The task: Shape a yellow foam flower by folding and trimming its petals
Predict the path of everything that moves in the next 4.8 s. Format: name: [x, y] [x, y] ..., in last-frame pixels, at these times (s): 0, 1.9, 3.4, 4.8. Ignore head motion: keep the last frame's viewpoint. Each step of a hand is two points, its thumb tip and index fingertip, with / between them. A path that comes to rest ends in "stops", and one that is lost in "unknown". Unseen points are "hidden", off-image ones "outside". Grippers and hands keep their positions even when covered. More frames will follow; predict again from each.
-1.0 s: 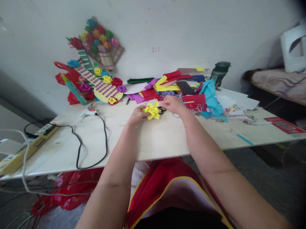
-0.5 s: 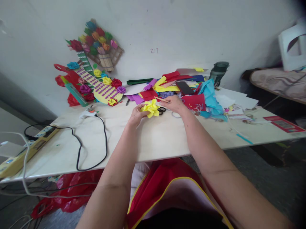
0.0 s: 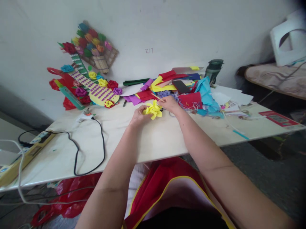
yellow foam flower: [153, 110] [153, 116] stops
thin wooden stick: [157, 97] [152, 106] [155, 100] [152, 107]
right hand: [158, 103]/[159, 106] [155, 108]/[155, 110] [154, 105]/[156, 109] [155, 108]/[157, 109]

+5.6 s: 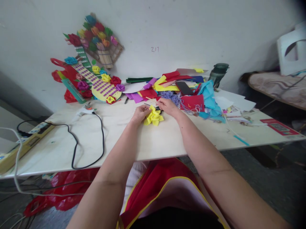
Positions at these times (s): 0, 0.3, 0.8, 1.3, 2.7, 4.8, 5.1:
thin wooden stick: [153, 100] [152, 106] [153, 107] [152, 107] [152, 108] hidden hidden
right hand: [157, 103]/[157, 107] [156, 105]/[156, 109] [154, 108]/[151, 108] [154, 109]/[151, 108] [153, 110]/[147, 107] [152, 109]/[150, 109] [152, 110]/[151, 111]

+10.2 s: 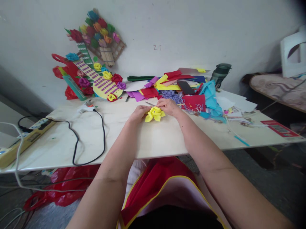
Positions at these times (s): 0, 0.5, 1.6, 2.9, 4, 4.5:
left hand: [154, 107]/[152, 111] [156, 108]/[153, 110] [155, 108]/[153, 110] [159, 111]/[156, 112] [156, 111]/[153, 111] [156, 110]/[153, 110]

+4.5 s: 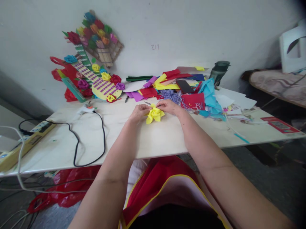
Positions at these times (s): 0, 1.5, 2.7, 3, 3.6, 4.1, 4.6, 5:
yellow foam flower: [155, 114] [153, 113] [152, 112] [152, 113] [152, 113] [151, 113] [150, 112] [149, 110]

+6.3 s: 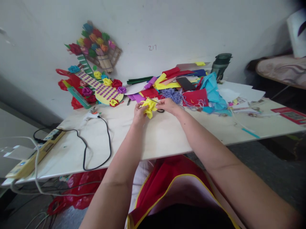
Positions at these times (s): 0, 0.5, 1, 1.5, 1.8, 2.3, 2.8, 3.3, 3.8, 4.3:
yellow foam flower: [150, 107] [150, 106] [153, 108] [154, 110] [154, 114] [152, 108] [152, 106] [152, 110] [152, 113] [154, 113]
thin wooden stick: [156, 102] [155, 100] [154, 97] [154, 97] [154, 102] [158, 93] [155, 98] [155, 99] stops
left hand: [149, 105]/[143, 104] [149, 104]/[143, 97] [146, 101]/[148, 102] [147, 102]/[150, 104] [150, 105]/[152, 106] [146, 106]/[147, 106] [146, 105]/[146, 104] [146, 104]/[148, 104] [147, 107]/[149, 103] [149, 107]/[149, 107]
right hand: [156, 107]/[157, 108] [157, 108]/[158, 109] [159, 104]/[161, 106] [157, 104]/[159, 105] [155, 107]/[159, 108] [159, 99]/[160, 104] [158, 105]/[159, 107] [159, 107]/[160, 108] stops

